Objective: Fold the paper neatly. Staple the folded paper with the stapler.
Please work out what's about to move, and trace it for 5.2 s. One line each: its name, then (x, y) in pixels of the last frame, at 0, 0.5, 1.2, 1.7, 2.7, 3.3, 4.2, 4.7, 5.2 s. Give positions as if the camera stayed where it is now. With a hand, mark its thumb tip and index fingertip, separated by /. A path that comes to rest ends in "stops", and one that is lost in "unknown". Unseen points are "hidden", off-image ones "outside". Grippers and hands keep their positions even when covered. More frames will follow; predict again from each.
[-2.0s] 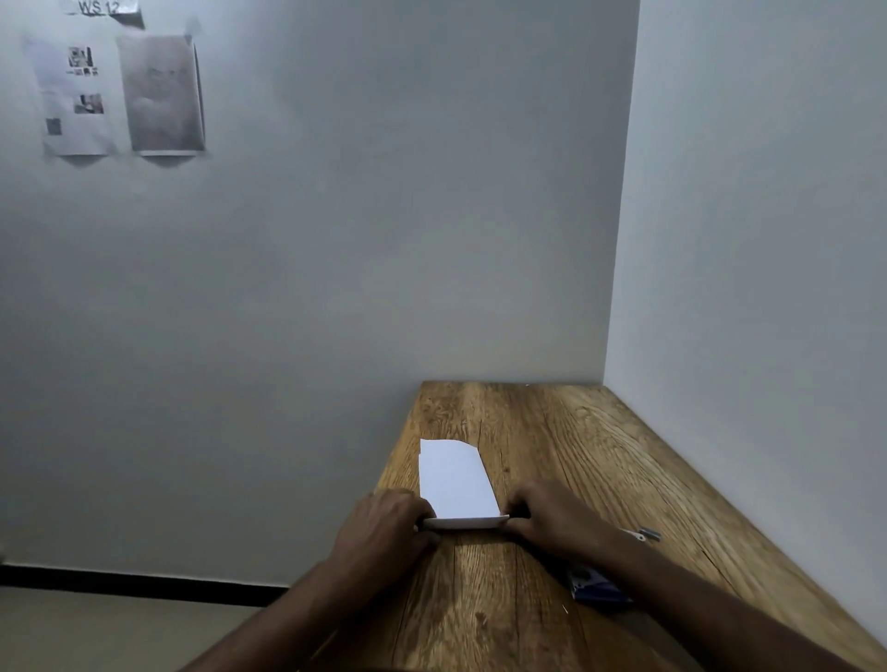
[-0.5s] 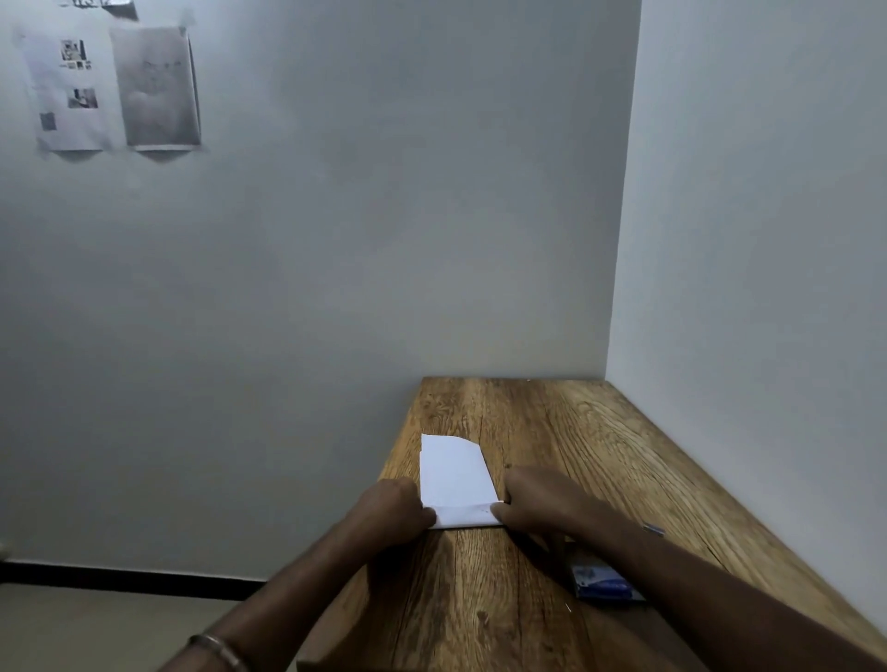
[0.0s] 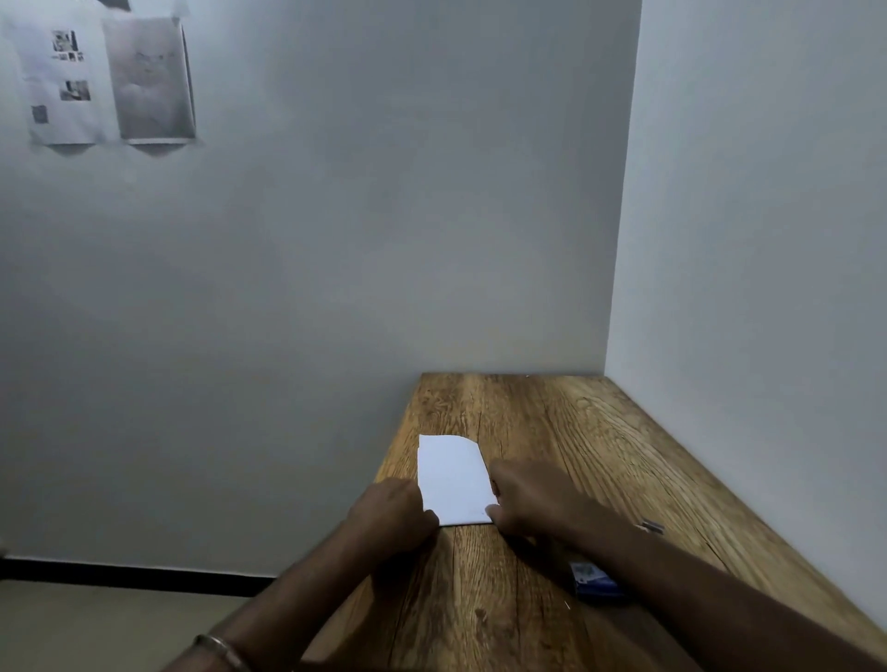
folded white paper: (455, 481) (449, 471) (451, 481) (456, 485) (461, 445) (462, 458) (455, 436) (460, 430) (464, 430)
yellow and silver stapler: (623, 529) (623, 529) (623, 529) (623, 529) (623, 529) (595, 528) (552, 501) (524, 507) (528, 498)
left hand: (432, 508)/(411, 508) (441, 506)/(441, 506) (437, 521)/(435, 504) (439, 513)/(434, 504) (453, 497)/(454, 505) (460, 500)/(455, 503) (460, 471)/(456, 477) (476, 469)/(469, 469) (484, 475)/(479, 476)
right hand: (486, 509)/(497, 491) (487, 518)/(480, 512) (481, 508)/(498, 516) (483, 510)/(490, 489) (500, 485)/(511, 450) (576, 536)/(574, 510) (518, 456)/(521, 481) (498, 456)/(490, 486) (496, 448)/(495, 471)

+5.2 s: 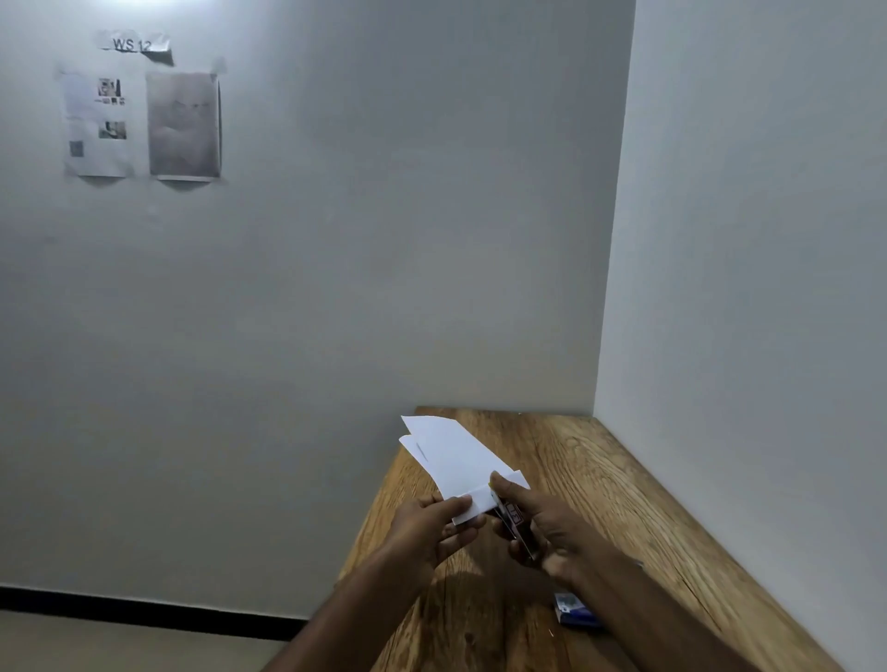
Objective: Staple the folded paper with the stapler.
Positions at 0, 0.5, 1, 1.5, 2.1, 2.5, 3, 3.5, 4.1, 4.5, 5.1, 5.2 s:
folded white paper: (459, 463) (459, 464) (451, 463) (452, 479) (450, 481) (451, 474) (446, 505) (446, 488) (433, 437) (434, 419) stops
yellow and silver stapler: (516, 522) (519, 522) (527, 517) (568, 536) (565, 553) (575, 555) stops
left hand: (475, 506)/(471, 507) (476, 509)/(473, 512) (466, 504)/(461, 506) (462, 512)/(459, 517) (457, 515)/(454, 520) (450, 506)/(439, 504) (434, 525)/(430, 519) (426, 522)/(415, 534) (428, 468)/(414, 475) (426, 441)/(418, 443) (431, 445)/(418, 422) (435, 450)/(419, 427)
right hand: (488, 480)/(486, 503) (484, 487)/(487, 502) (510, 484)/(497, 508) (558, 549)/(555, 529) (552, 535)/(556, 503) (498, 506)/(493, 490) (466, 543)/(468, 530) (458, 531)/(468, 535) (444, 475)/(448, 455) (446, 450)/(447, 433) (446, 452)/(456, 428) (450, 458)/(460, 435)

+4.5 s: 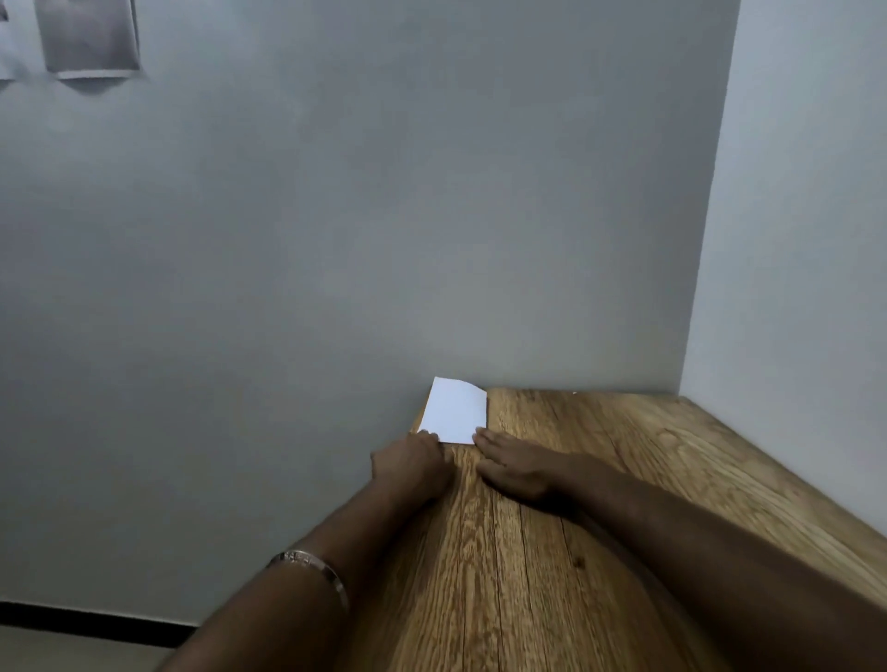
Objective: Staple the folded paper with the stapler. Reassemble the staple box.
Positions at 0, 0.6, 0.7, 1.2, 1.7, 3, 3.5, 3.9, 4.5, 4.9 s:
left hand: (444, 445)/(431, 446) (452, 451)/(431, 413) (458, 462)/(432, 422) (493, 590)/(461, 559) outside outside outside outside outside outside
right hand: (475, 459)/(476, 429) (476, 464)/(489, 423) (483, 475)/(496, 434) (538, 592)/(547, 535) outside outside outside outside outside outside

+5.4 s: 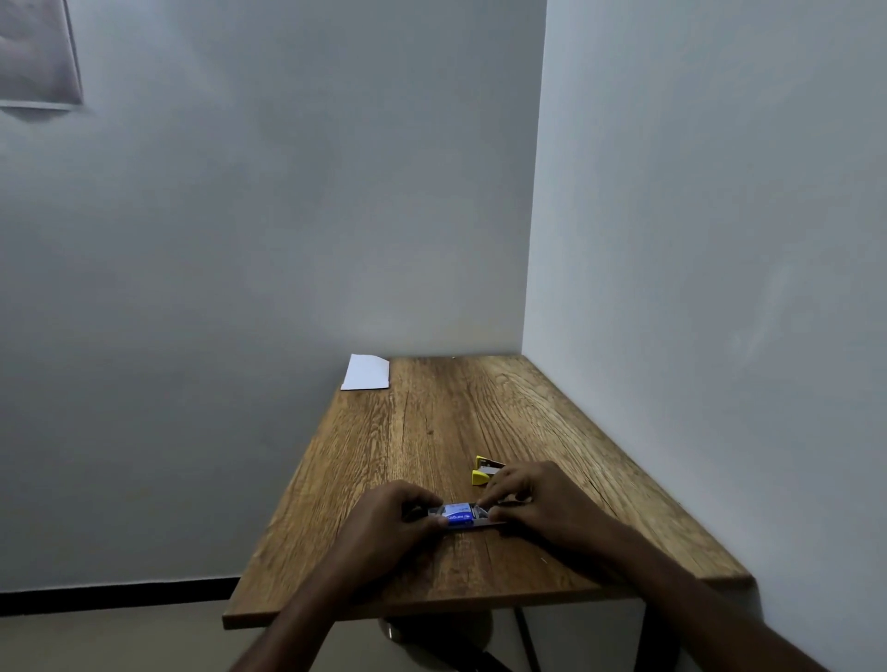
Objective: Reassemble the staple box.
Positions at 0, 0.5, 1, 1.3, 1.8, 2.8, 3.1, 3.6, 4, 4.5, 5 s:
yellow and silver stapler: (491, 470) (491, 470) (491, 470) (491, 470) (491, 470) (491, 470) (491, 470) (491, 470) (503, 471) (445, 476) (447, 477)
right hand: (487, 514)/(477, 501) (481, 514)/(478, 505) (507, 516)/(497, 493) (506, 516)/(495, 503) (483, 517)/(479, 507) (474, 518)/(469, 507) (473, 520)/(469, 510) (475, 519)/(462, 476) (516, 483)/(512, 461) (460, 479)/(454, 453) (463, 517)/(452, 490)

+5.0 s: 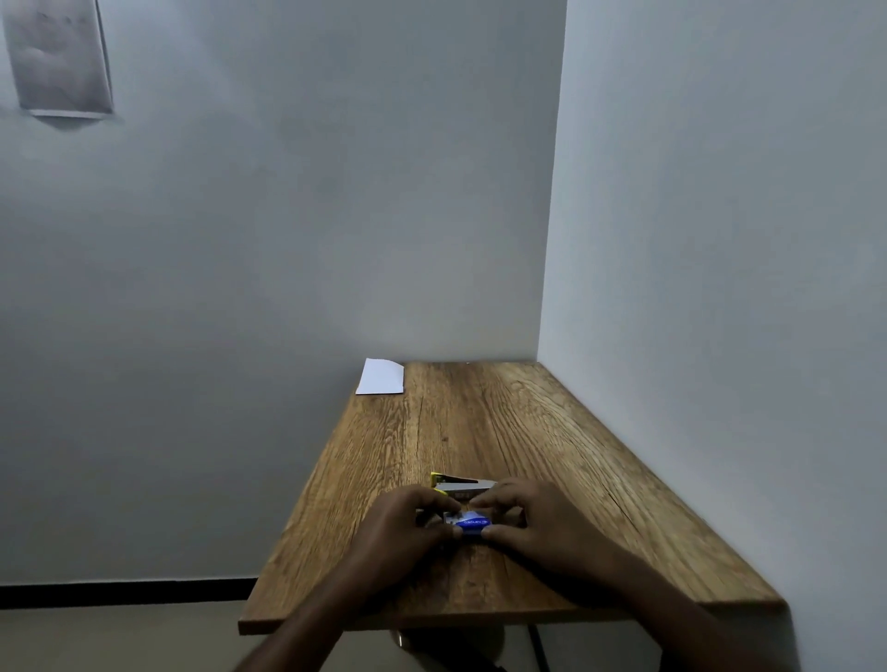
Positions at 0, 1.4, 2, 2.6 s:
yellow and silver stapler: (464, 486) (493, 469) (509, 422) (498, 387)
blue staple box: (470, 522) (490, 459) (507, 414) (497, 380)
left hand: (459, 528)/(465, 503) (481, 466)/(484, 448) (501, 420)/(502, 410) (490, 385)/(490, 378)
right hand: (480, 528)/(469, 500) (502, 471)/(499, 457) (518, 424)/(513, 414) (505, 387)/(502, 379)

